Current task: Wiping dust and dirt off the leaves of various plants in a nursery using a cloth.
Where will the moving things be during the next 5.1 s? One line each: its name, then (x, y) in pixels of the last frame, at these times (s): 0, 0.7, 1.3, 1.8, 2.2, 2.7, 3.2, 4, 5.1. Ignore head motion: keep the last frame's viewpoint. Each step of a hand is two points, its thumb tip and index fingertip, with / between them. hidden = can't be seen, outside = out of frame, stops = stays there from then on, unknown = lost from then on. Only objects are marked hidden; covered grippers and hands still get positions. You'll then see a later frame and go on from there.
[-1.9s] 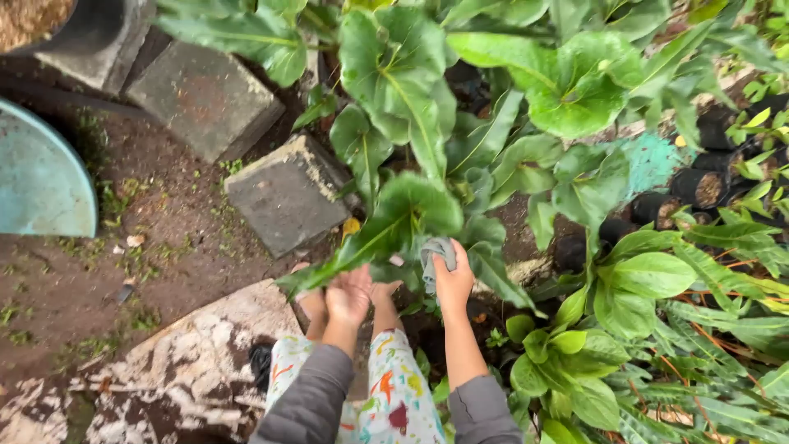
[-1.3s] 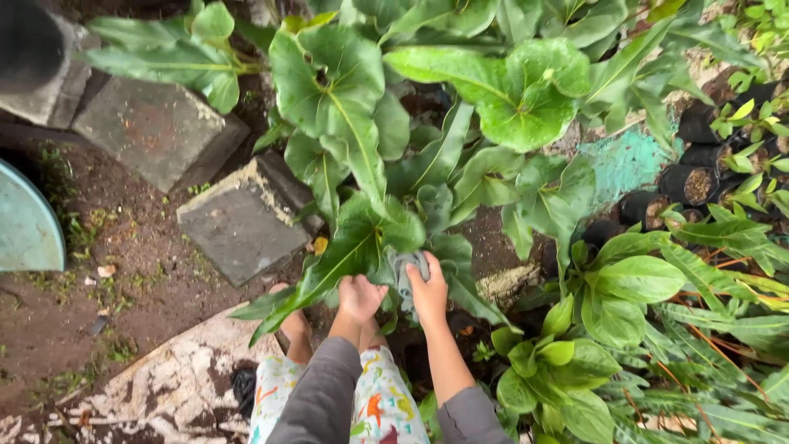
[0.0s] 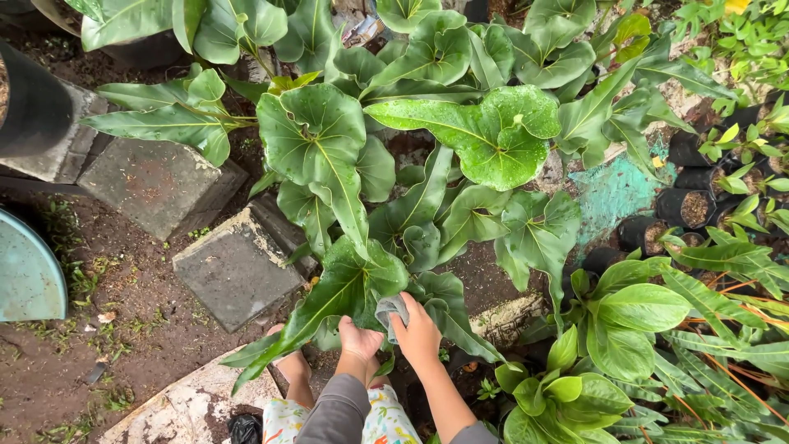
gray cloth: (391, 313) (365, 315) (390, 287) (401, 310) (363, 298) (399, 283) (393, 293) (359, 299) (353, 270)
left hand: (358, 313)/(371, 302) (355, 302)/(365, 297) (351, 295)/(378, 282) (360, 310)/(380, 303) (360, 305)/(382, 296) (362, 307)/(386, 297) (382, 304)/(397, 307) (339, 316)/(355, 312) (328, 223)/(355, 242)
right hand: (392, 313)/(401, 291) (373, 317)/(374, 311) (395, 293)/(399, 276) (396, 308)/(410, 288) (370, 302)/(370, 286) (401, 285)/(397, 270) (395, 287)/(392, 277) (364, 306)/(361, 285) (357, 274)/(374, 261)

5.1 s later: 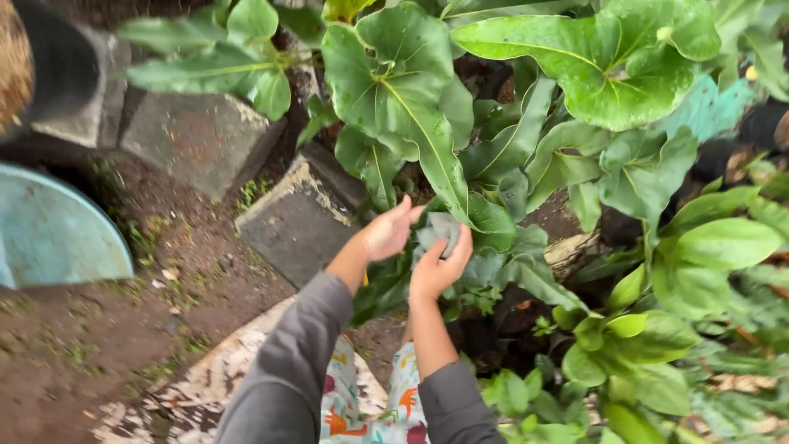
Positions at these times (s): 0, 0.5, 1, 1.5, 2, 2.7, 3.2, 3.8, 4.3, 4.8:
gray cloth: (438, 236) (463, 232) (446, 233) (461, 235) (414, 276) (280, 257) (259, 206) (489, 271) (522, 282) (473, 228)
left hand: (411, 184)/(433, 201) (414, 212)/(435, 216) (437, 208)/(431, 200) (426, 222)/(437, 211) (398, 254)/(405, 221) (287, 262)/(275, 255) (239, 195)/(237, 196) (395, 243)/(389, 206) (450, 223)/(429, 222) (468, 220)/(464, 214)
right hand: (442, 239)/(462, 224) (468, 235)/(498, 231) (447, 250)/(454, 227) (463, 248)/(459, 233) (426, 286)/(432, 258) (277, 238)/(279, 244) (251, 220)/(269, 203) (475, 283)/(499, 269) (536, 287)/(559, 275) (479, 267)/(468, 243)

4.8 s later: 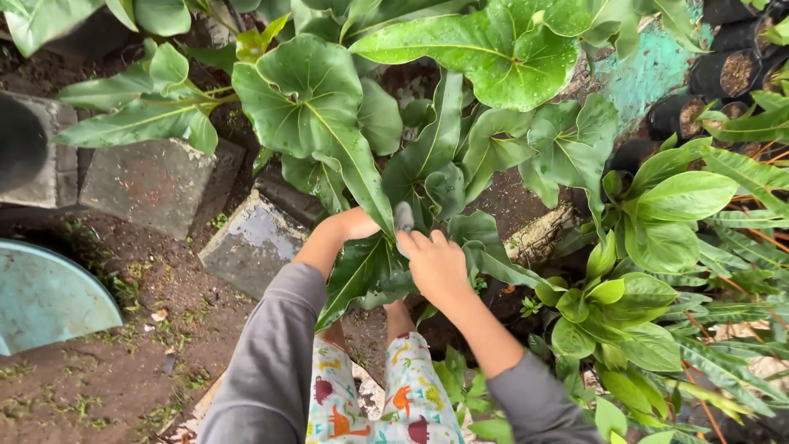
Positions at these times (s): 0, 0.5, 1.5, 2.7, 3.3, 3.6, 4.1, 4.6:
gray cloth: (404, 222) (392, 238) (360, 247) (383, 240) (488, 246) (424, 225) (416, 240) (423, 287)
left hand: (398, 216)/(400, 210) (407, 215)/(410, 212) (325, 222)/(341, 225) (362, 220)/(385, 213) (349, 237)/(340, 216) (374, 236)/(384, 242) (374, 240)/(395, 232) (382, 275)/(392, 281)
right hand: (417, 258)/(402, 237) (405, 258)/(403, 254) (353, 241)/(374, 235) (393, 219)/(389, 219) (497, 245)/(504, 230) (444, 240)/(426, 212) (444, 257)/(426, 240) (430, 302)/(425, 279)

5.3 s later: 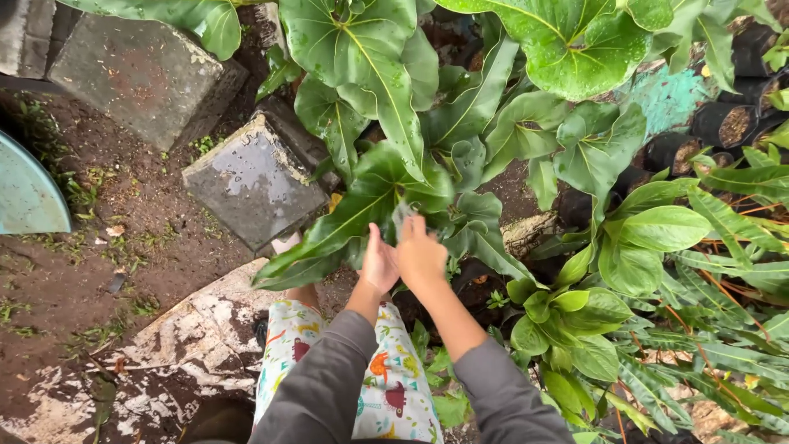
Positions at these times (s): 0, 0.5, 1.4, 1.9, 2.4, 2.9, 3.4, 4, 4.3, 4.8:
gray cloth: (403, 220) (382, 218) (460, 265) (346, 216) (325, 222) (281, 239) (249, 254) (402, 321) (395, 324) (328, 281)
left hand: (365, 222)/(389, 220) (354, 244)/(354, 254) (328, 223)/(334, 230) (268, 259)/(266, 243) (246, 257)/(258, 233) (210, 260)/(259, 235) (201, 252)/(278, 251) (282, 291)/(273, 261) (273, 264)/(230, 260) (277, 273)/(288, 264)
right hand: (402, 248)/(407, 224) (384, 236)/(384, 211) (472, 270)/(478, 252) (344, 246)/(339, 218) (326, 262)/(324, 231) (289, 270)/(277, 248) (256, 290)/(240, 266) (417, 333)/(429, 291) (407, 315)/(406, 298) (326, 286)/(329, 262)

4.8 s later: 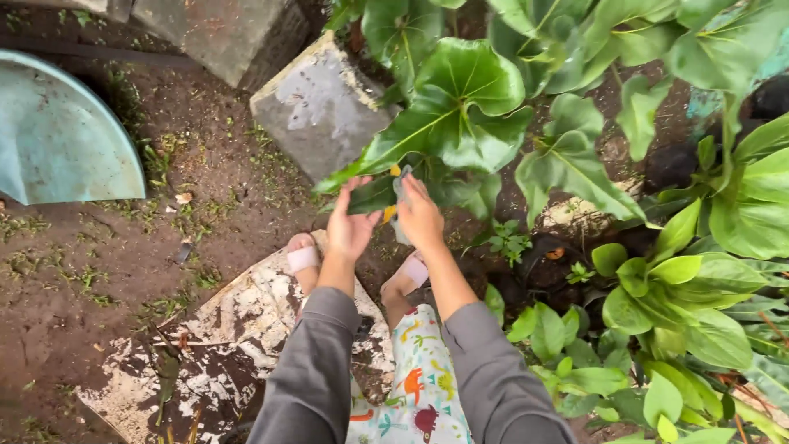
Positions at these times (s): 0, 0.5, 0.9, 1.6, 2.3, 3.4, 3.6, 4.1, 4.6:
gray cloth: (402, 197) (381, 192) (350, 200) (420, 176) (447, 220) (462, 186) (445, 188) (432, 188) (419, 188)
left hand: (348, 183)/(359, 177) (305, 183)/(363, 183) (304, 192)/(356, 192) (326, 196)/(363, 193) (410, 198)/(407, 194) (393, 174)/(421, 184) (403, 172)/(421, 188) (411, 174)/(413, 200) (406, 174)/(402, 196)
right hand: (400, 202)/(403, 177) (384, 211)/(376, 188) (362, 220)/(346, 202) (418, 203)/(413, 182) (449, 215)/(462, 199) (462, 202)/(461, 183) (446, 205)/(442, 184) (422, 190)/(424, 169) (415, 182)/(425, 165)

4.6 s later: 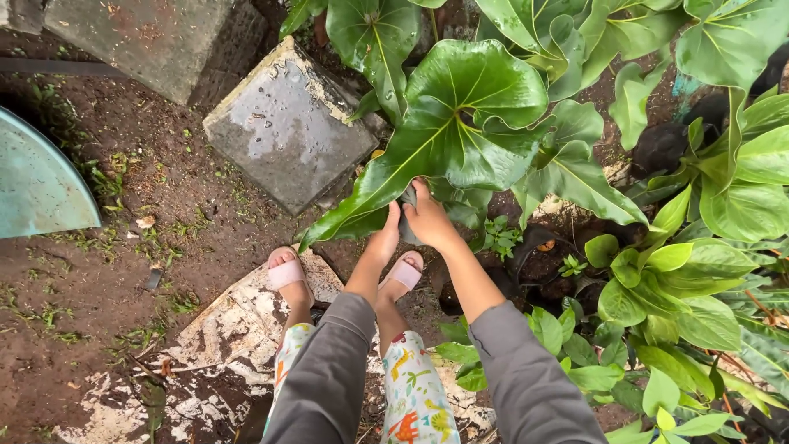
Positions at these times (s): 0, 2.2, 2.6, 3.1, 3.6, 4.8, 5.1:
gray cloth: (409, 212) (423, 213) (459, 265) (405, 204) (410, 214) (400, 223) (445, 287)
left hand: (395, 201)/(390, 218) (378, 189)/(397, 186) (406, 167)/(417, 175) (442, 180)/(426, 186) (460, 186)/(448, 186) (430, 163)/(423, 164) (416, 235)/(418, 221)
right hand: (405, 207)/(414, 185) (445, 196)/(429, 192) (474, 244)/(467, 249) (424, 191)/(413, 181) (443, 197)/(432, 193) (400, 206)/(408, 196) (464, 268)/(464, 261)

